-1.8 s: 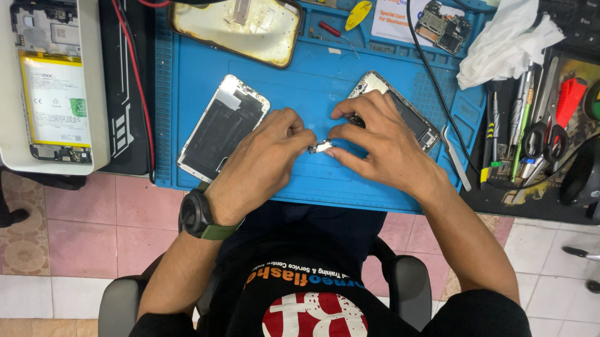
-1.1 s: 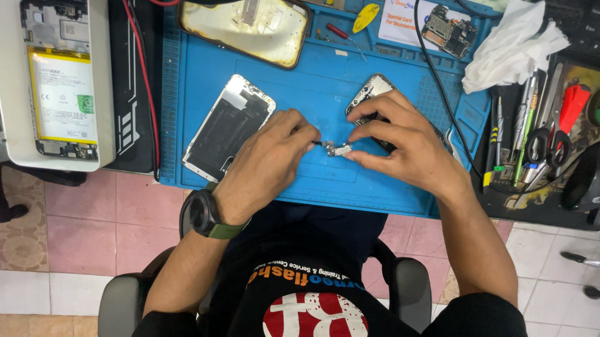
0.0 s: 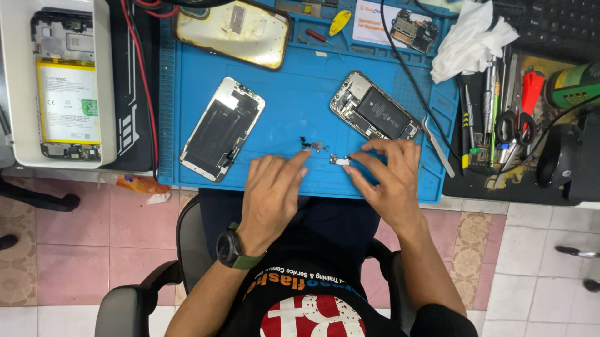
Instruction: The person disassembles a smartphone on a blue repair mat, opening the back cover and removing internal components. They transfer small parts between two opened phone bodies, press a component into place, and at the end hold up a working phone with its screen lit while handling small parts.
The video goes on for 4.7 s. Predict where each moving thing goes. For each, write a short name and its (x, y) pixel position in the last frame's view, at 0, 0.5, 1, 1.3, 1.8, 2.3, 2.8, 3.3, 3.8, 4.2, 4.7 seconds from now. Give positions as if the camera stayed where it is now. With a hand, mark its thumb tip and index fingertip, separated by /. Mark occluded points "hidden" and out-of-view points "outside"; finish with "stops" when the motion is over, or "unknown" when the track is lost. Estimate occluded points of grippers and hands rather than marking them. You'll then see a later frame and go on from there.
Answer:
detached phone display panel: (222, 129) (222, 129) (233, 131) (257, 157) (259, 132) (255, 153) (252, 141) stops
small silver earpiece speaker: (340, 161) (339, 165) (339, 165) (337, 165) (333, 156) (327, 142) (327, 136) (326, 130) hidden hidden hidden
small black sensor flex cable: (311, 145) (311, 145) (311, 145) (311, 145) (311, 145) (301, 120) (267, 123) (263, 121) (270, 119) (270, 122) (271, 127)
left hand: (300, 172)/(308, 150) (274, 164)/(261, 138) (243, 166)/(195, 126) (278, 191)/(224, 139) (297, 154)/(293, 129) (281, 126)/(277, 112) (264, 131)/(247, 114) (237, 116)/(229, 102) (245, 104)/(239, 92) (244, 108)/(240, 94) (241, 113)/(231, 90)
right hand: (346, 168)/(354, 155) (382, 153)/(409, 118) (349, 170)/(360, 145) (341, 173)/(346, 160) (337, 158)/(339, 144) (335, 131)/(335, 121) (282, 126)/(282, 109) (261, 121)/(263, 103) (273, 113)/(275, 104) (270, 124)/(274, 102) (270, 123)/(273, 105)

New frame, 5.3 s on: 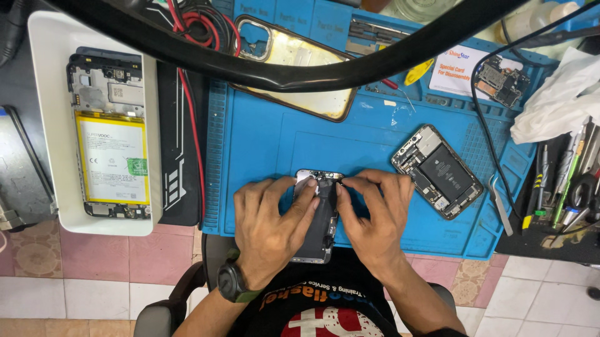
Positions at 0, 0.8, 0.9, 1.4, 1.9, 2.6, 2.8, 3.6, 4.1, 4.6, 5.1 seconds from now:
right hand: (339, 189)/(346, 182) (335, 187)/(345, 180) (334, 187)/(345, 180) (334, 186)/(343, 179) (338, 185)/(347, 177) (332, 195)/(330, 178) (328, 195)/(328, 178) (329, 192)/(324, 172) (328, 192)/(323, 171) (339, 185)/(336, 169) (328, 191)/(325, 173)

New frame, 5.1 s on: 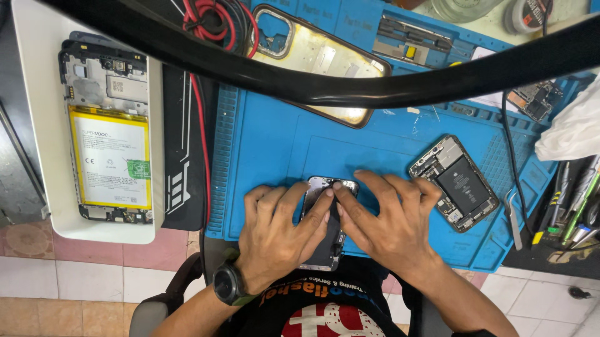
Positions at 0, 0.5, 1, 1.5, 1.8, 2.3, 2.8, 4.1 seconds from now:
detached phone display panel: (327, 225) (328, 220) (327, 221) (328, 221) (328, 221) (328, 222) (326, 226) (328, 242)
left hand: (325, 216)/(330, 192) (326, 216)/(329, 189) (324, 212)/(329, 186) (324, 210)/(329, 185) (326, 213)/(335, 186) (327, 213)/(335, 185) (325, 216)/(333, 191) (322, 224)/(331, 206)
right hand: (342, 207)/(340, 190) (348, 209)/(356, 196) (346, 202)/(354, 189) (347, 196)/(352, 188) (345, 195)/(352, 186) (345, 202)/(346, 188) (353, 211)/(346, 191) (410, 256)/(429, 241)

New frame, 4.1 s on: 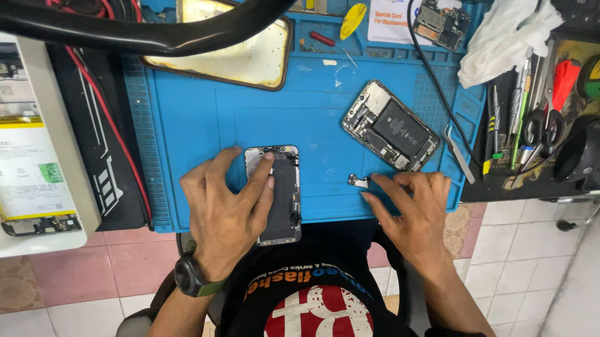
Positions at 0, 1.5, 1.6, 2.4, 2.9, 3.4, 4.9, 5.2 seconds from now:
small silver earpiece speaker: (358, 182) (330, 176) (330, 176) (274, 136) (280, 144) (282, 146) (286, 148) (297, 131)
right hand: (365, 197)/(377, 176) (344, 182)/(333, 167) (345, 182)/(334, 166) (287, 147)/(288, 127) (293, 159)/(295, 137) (295, 162)/(296, 140) (303, 156)/(301, 142) (313, 140)/(314, 129)

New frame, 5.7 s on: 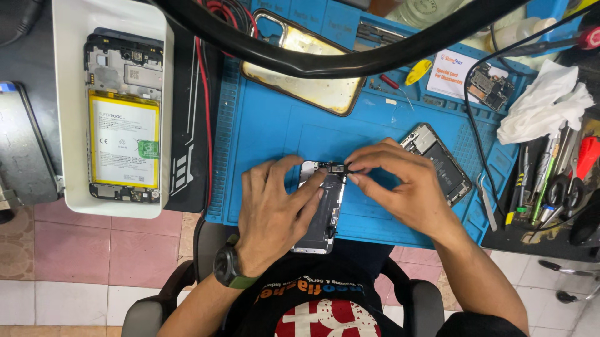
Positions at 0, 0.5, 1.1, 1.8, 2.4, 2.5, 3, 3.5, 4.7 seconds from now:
detached phone display panel: (319, 207) (318, 208) (317, 209) (318, 206) (320, 208) (320, 208) (323, 208) (324, 208) (323, 224)
small silver earpiece speaker: (337, 168) (338, 167) (333, 175) (333, 171) (334, 171) (334, 171) (326, 175) (330, 183) (330, 226)
small black sensor flex cable: (326, 167) (326, 167) (326, 167) (326, 167) (326, 167) (326, 167) (326, 167) (326, 167) (363, 239)
right hand: (357, 179)/(355, 166) (354, 169)/(350, 157) (347, 183)/(350, 174) (362, 173)/(364, 166) (392, 179)/(397, 175) (390, 180)/(395, 177) (386, 185)/(391, 185) (387, 189)/(391, 190) (354, 195)/(359, 190)

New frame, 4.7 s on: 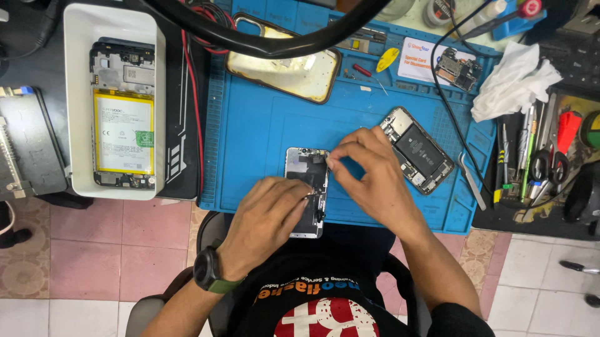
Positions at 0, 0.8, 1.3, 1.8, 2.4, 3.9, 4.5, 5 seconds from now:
detached phone display panel: (306, 191) (316, 200) (319, 207) (295, 209) stops
small silver earpiece speaker: (311, 192) (359, 205) (359, 207) (367, 210) (363, 203) (369, 208) stops
small black sensor flex cable: (323, 170) (365, 196) (369, 199) (376, 200) (373, 197) (378, 206) stops
left hand: (306, 205)/(310, 188) (363, 223)/(350, 215) (335, 219)/(314, 191) (366, 214)/(354, 193) (362, 209)/(355, 199) (362, 211)/(357, 208) stops
right hand: (334, 164)/(338, 158) (371, 194)/(373, 186) (371, 199)/(375, 194) (372, 205)/(378, 198) (369, 214)/(371, 203) outside outside outside

